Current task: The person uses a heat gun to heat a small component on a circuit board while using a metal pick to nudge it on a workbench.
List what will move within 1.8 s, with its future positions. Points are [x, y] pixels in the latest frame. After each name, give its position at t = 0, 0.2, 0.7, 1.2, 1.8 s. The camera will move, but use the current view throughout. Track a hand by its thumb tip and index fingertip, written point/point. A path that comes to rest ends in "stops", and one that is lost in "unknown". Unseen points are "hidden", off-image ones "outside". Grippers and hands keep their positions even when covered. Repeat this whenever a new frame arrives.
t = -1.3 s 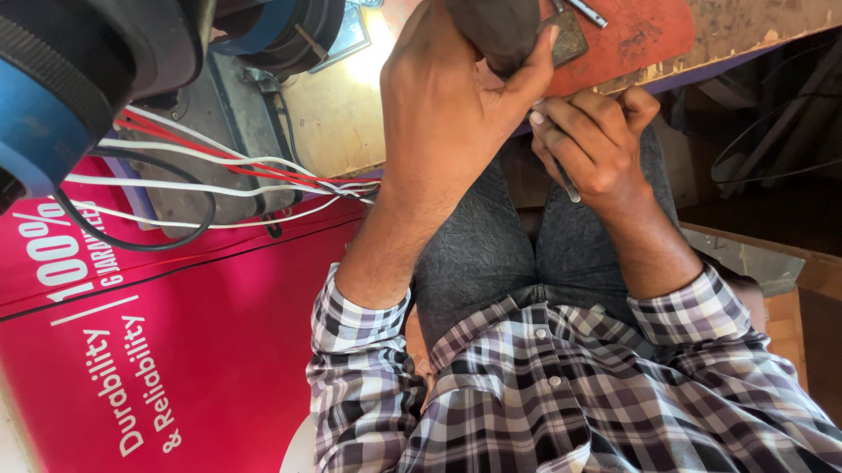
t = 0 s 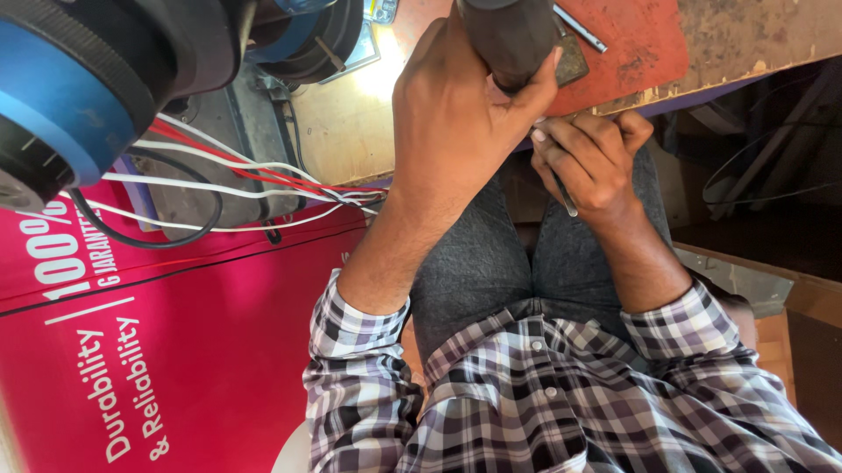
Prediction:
black heat gun: [510, 35] [511, 37] [506, 40] [506, 40] [535, 30]
left hand: [554, 58]/[501, 43] [554, 59]/[496, 39] [550, 62]/[495, 38] [555, 61]/[508, 46] [570, 43]/[514, 37]
right hand: [531, 140]/[542, 140] [532, 139]/[542, 138] [522, 129]/[533, 131] stops

